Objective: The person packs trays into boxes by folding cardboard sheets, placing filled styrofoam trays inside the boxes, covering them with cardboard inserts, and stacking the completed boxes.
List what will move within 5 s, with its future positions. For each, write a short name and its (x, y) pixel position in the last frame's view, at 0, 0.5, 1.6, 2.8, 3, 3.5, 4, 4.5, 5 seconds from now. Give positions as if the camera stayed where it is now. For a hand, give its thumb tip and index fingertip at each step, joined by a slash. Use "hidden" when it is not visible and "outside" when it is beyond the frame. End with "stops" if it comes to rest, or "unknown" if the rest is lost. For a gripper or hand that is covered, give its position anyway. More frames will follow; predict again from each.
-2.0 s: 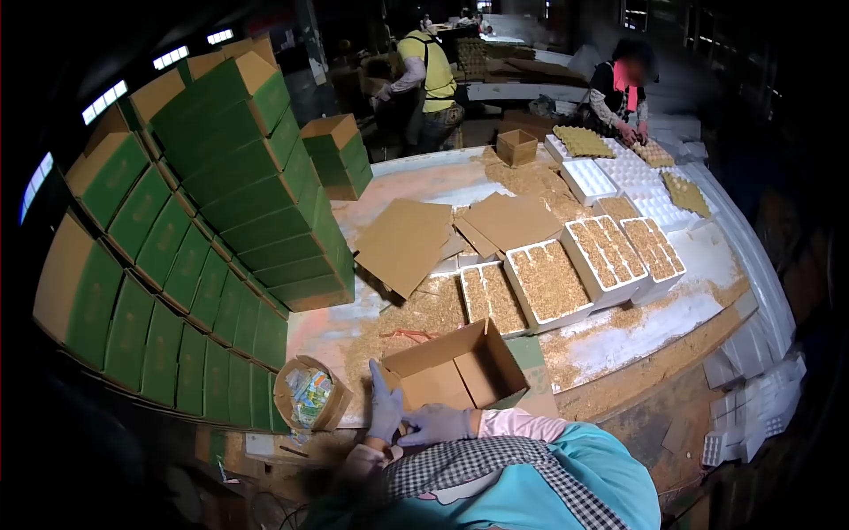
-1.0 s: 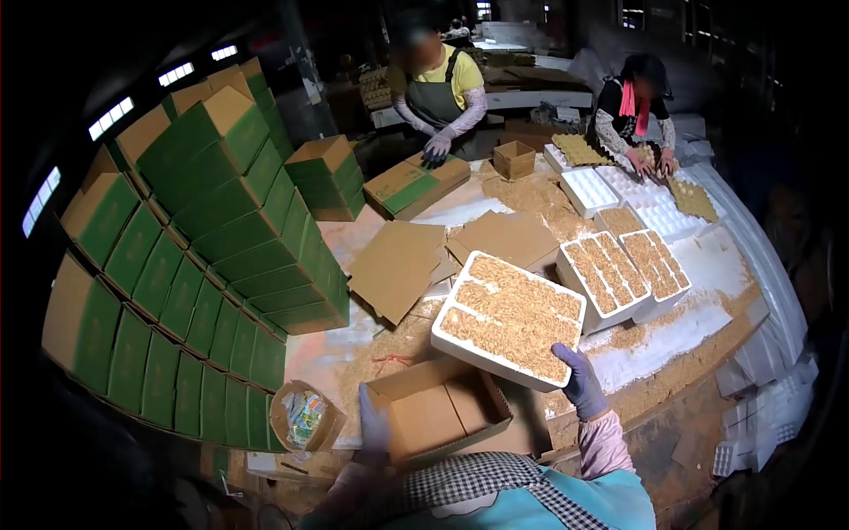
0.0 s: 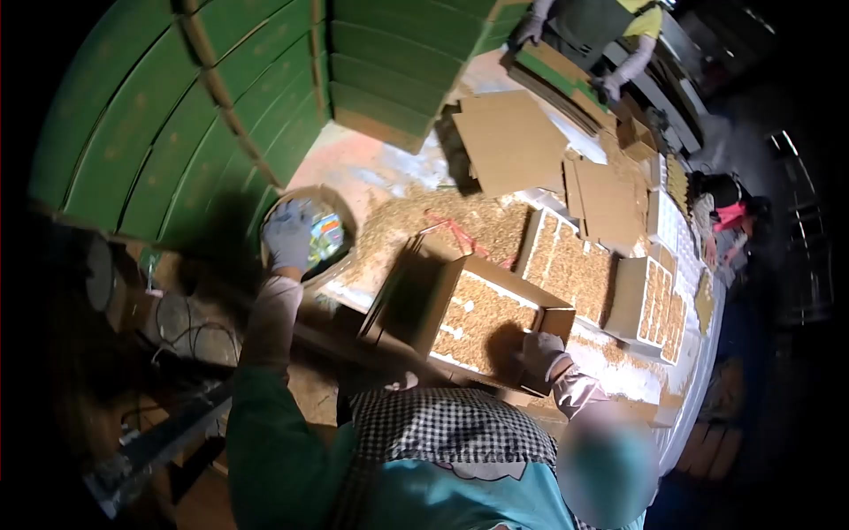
green and brown cardboard box: (494, 325) (486, 324) (486, 324) (491, 308) (517, 258) (349, 149) stops
green and brown cardboard box: (405, 294) (405, 294) (405, 294) (405, 294) (405, 294) (405, 294) (465, 324) (539, 334) (533, 336)
brown cardboard insert sheet: (512, 140) (517, 135) (530, 201) hidden hidden hidden hidden hidden hidden
left hand: (303, 215)/(299, 207) (345, 218)/(342, 223) (444, 290)/(429, 258) (443, 286)/(432, 269) (394, 196)/(376, 182) (404, 308)/(406, 282) (396, 339)/(406, 310) (454, 379)/(443, 327) (520, 339)/(534, 293)
right hand: (511, 353)/(528, 339) (503, 183)/(503, 156) (580, 255)/(574, 239) (534, 336)/(532, 320) (562, 298)/(544, 291) (387, 160)/(399, 154) (493, 392)/(539, 370) (598, 398)/(618, 357) (617, 314)/(619, 301)

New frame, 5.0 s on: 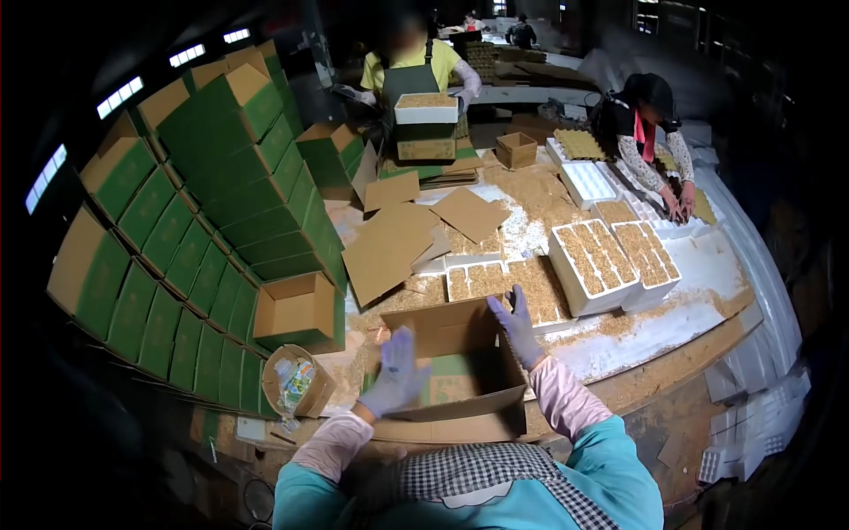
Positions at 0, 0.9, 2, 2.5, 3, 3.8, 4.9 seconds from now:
green and brown cardboard box: (448, 364) (433, 371) (447, 368) (449, 417) (456, 366) (448, 374) (448, 374)
filled white styrofoam tray: (594, 257) (594, 257) (592, 276) (461, 354) (456, 366) (430, 363) hidden
brown cardboard insert sheet: (387, 253) (387, 253) (387, 253) (387, 253) (387, 253) (388, 252) (456, 371)
left hand: (429, 371)/(406, 332) (414, 383)/(406, 346) (394, 356)/(392, 341) (403, 352)/(408, 341) (378, 352)/(377, 347) (308, 363)/(306, 357) (443, 400)/(445, 367)
right hand: (493, 300)/(514, 288) (507, 366)/(505, 359) (606, 307)/(622, 298) (495, 364)/(514, 324) (489, 374)/(508, 333) (379, 285)/(374, 280) (500, 389)/(488, 384)

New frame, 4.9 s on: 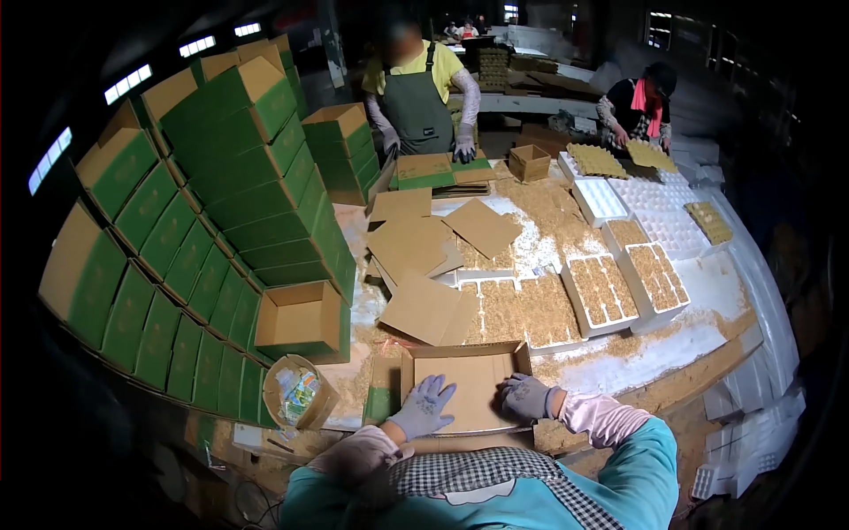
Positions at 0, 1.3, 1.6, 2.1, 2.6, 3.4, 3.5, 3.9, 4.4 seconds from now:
green and brown cardboard box: (464, 388) (373, 299) (297, 311) stops
green and brown cardboard box: (381, 397) (381, 397) (381, 397) (381, 397) (451, 400) (460, 389) (461, 395) (453, 406) (418, 372)
left hand: (454, 420)/(456, 387) (253, 336)/(254, 335) (247, 338)/(266, 334) (315, 380)/(313, 368) (398, 455)/(392, 428) (441, 398)/(435, 355) (440, 396)/(437, 361) (440, 421)/(442, 403) (383, 391)/(376, 364)
right hand: (510, 409)/(498, 404) (409, 311)/(405, 307) (315, 306)/(324, 297) (439, 373)/(460, 342) (497, 448)/(525, 411) (471, 376)/(508, 325) (478, 374)/(518, 331) (549, 402)/(552, 377) (465, 419)/(464, 398)

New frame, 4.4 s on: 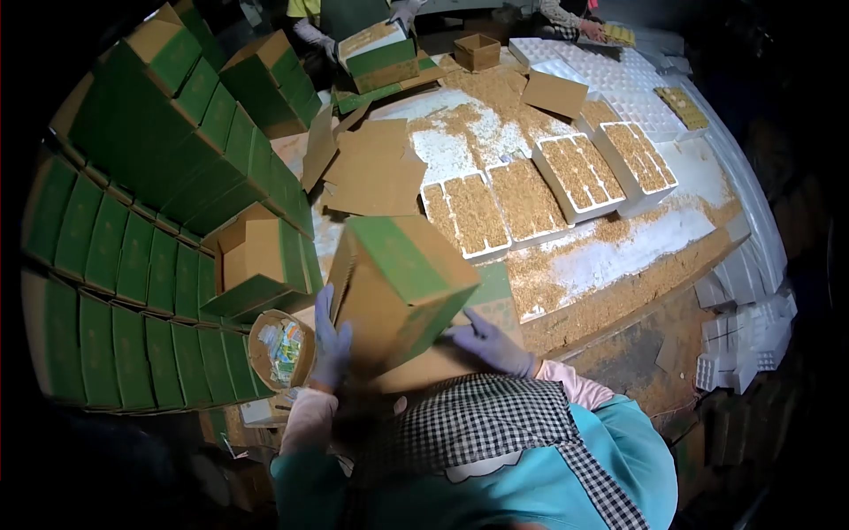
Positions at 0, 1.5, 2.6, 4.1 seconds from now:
green and brown cardboard box: (395, 294) (401, 314) (428, 364) (414, 308)
filled white styrofoam tray: (464, 216) (461, 208) (432, 300) (408, 314)
brown cardboard insert sheet: (373, 180) (373, 180) (373, 180) (425, 159)
left hand: (363, 325)/(348, 297) (356, 359)/(333, 332) (366, 301)/(357, 276) (286, 330)/(287, 328)
right hand: (460, 337)/(454, 312) (485, 236)/(484, 239) (475, 259)/(486, 239) (462, 172)/(454, 164)

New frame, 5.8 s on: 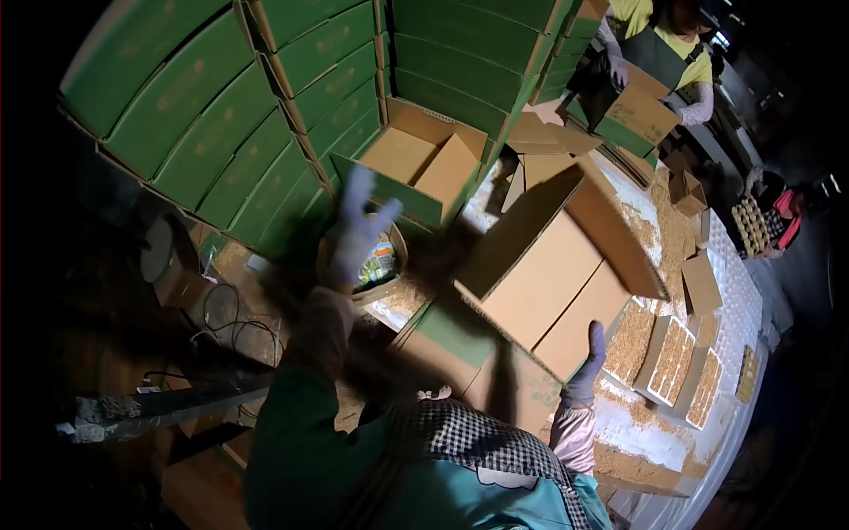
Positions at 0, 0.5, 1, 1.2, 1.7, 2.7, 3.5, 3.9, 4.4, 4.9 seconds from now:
green and brown cardboard box: (557, 272) (407, 140) stops
green and brown cardboard box: (471, 358) (471, 358) (504, 356) (532, 359) (597, 373) (582, 384) (540, 371) (547, 374) (519, 422) (538, 368)
filled white styrofoam tray: (704, 387) (704, 387) (704, 387) (704, 387) (704, 387) (704, 387) (705, 392) (675, 412) (551, 377) (528, 372)
left hand: (401, 209)/(374, 172) (359, 194)/(350, 174) (428, 370)/(436, 332) (430, 368)/(442, 326) (524, 346)/(535, 313) (518, 349)/(522, 311) (491, 351)/(489, 316) (503, 349)/(509, 323) (500, 323)/(500, 306) (385, 257)/(382, 253)
right hand: (598, 325)/(582, 309) (447, 152)/(465, 162) (522, 417)/(547, 413) (539, 422)/(584, 407) (633, 338)/(639, 321) (579, 398)/(583, 374) (702, 413)/(693, 406) (668, 450)/(668, 440) (602, 400)/(617, 377) (551, 391)/(566, 375)

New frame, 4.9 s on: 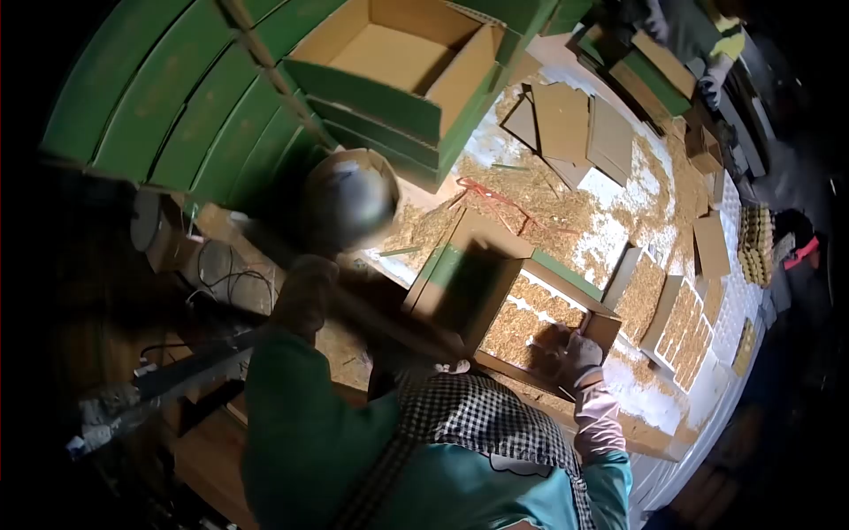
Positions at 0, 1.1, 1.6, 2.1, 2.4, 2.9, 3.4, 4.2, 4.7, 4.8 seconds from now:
green and brown cardboard box: (547, 325) (588, 367) (588, 367) (558, 330) (633, 136) (401, 20) stops
green and brown cardboard box: (458, 272) (458, 272) (458, 272) (458, 272) (458, 272) (458, 272) (458, 272) (587, 320) (556, 335) (587, 355)
filled white styrofoam tray: (533, 325) (538, 358) hidden hidden hidden hidden hidden hidden hidden hidden
brown cardboard insert sheet: (561, 122) (571, 308) (551, 336) hidden hidden hidden hidden hidden hidden hidden
left hand: (375, 199)/(371, 194) (500, 298)/(505, 276) (514, 320)/(517, 281) (504, 300)/(505, 262) (304, 77)/(292, 76) (327, 95)/(316, 84) (422, 318)/(440, 288) (556, 301)/(576, 260) (530, 344)/(557, 320) (539, 333)/(564, 306)
right hand: (557, 347)/(573, 330) (592, 371)/(591, 364) (598, 362)/(612, 342) (584, 333)/(590, 312) (662, 217)/(635, 190) (462, 40)/(460, 50) (553, 325)/(588, 300) (627, 308)/(649, 286) (649, 378)/(661, 366) (618, 414)/(638, 392)

